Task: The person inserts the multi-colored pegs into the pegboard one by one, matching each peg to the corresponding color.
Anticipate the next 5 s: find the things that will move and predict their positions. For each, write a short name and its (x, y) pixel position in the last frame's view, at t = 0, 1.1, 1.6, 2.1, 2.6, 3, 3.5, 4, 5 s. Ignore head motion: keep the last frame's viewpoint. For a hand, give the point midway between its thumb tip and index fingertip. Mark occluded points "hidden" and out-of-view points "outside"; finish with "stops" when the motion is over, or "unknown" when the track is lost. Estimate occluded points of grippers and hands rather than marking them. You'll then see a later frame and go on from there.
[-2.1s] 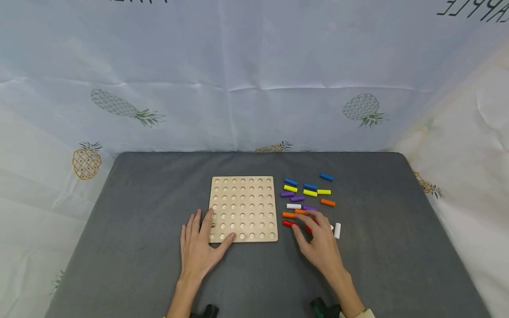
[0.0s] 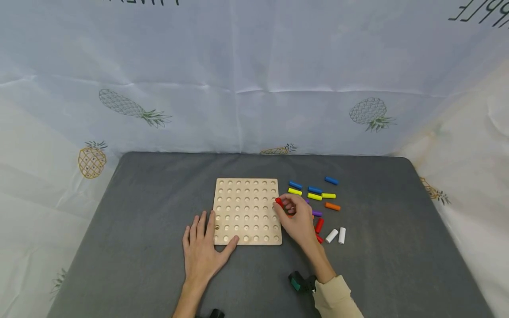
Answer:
red peg: (279, 202) (261, 180) (257, 178) stops
right hand: (277, 204) (257, 182) stops

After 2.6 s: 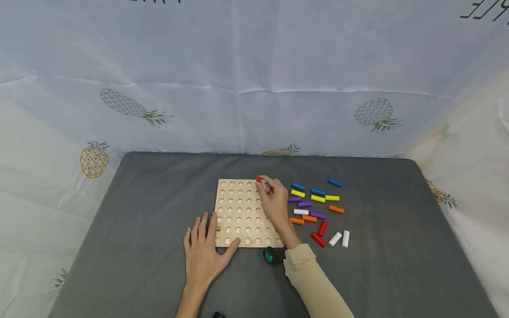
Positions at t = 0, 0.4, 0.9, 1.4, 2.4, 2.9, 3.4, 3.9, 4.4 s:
right hand: (257, 181) (256, 181) (257, 181) (256, 182) (258, 181) (260, 188) (267, 199) (275, 214) (289, 227)

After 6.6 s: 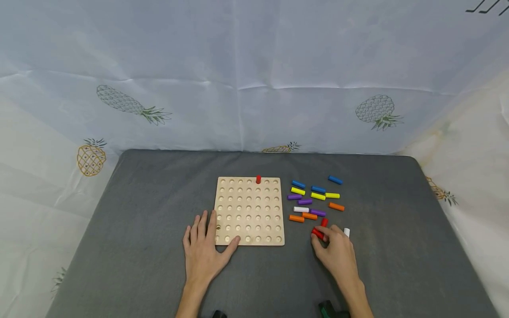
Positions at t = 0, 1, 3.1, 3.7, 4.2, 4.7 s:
red peg: (318, 234) (317, 231) (299, 204) (290, 198) (282, 190) (275, 181)
right hand: (317, 237) (314, 234) (297, 208) (288, 201) (280, 193) (273, 183)

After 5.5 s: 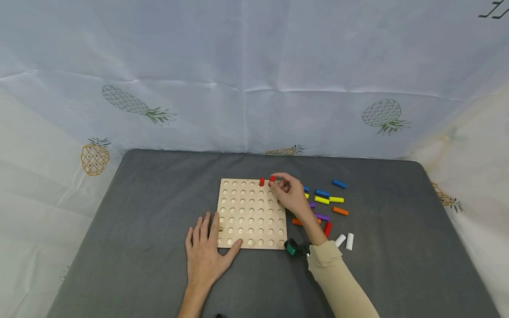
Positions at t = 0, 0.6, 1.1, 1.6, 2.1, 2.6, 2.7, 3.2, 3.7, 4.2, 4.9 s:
right hand: (270, 181) (269, 182) (269, 182) (269, 183) (280, 186) (291, 199) (293, 201) (304, 210) (316, 218) (329, 224) (330, 228)

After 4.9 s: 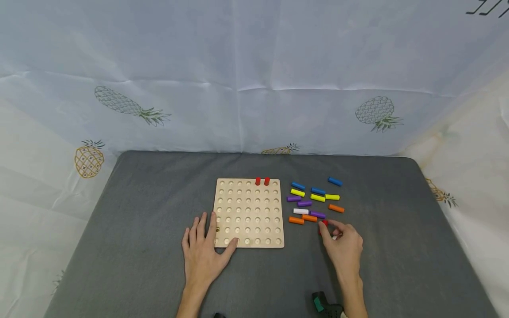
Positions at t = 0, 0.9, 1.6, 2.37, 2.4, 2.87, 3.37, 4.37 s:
red peg: (325, 223) (325, 228) (324, 226) (316, 215) (316, 215) (306, 208) (302, 205) (292, 193)
right hand: (326, 226) (324, 229) (323, 227) (316, 218) (315, 218) (305, 211) (302, 207) (290, 195)

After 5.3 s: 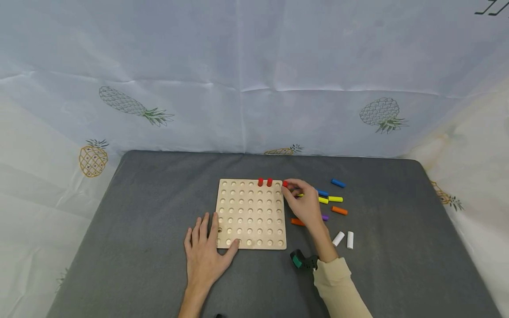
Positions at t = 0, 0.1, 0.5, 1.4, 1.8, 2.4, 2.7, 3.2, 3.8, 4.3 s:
right hand: (283, 186) (281, 185) (279, 182) (277, 184) (276, 183) (278, 183) (280, 184) (289, 186) (297, 186) (297, 186)

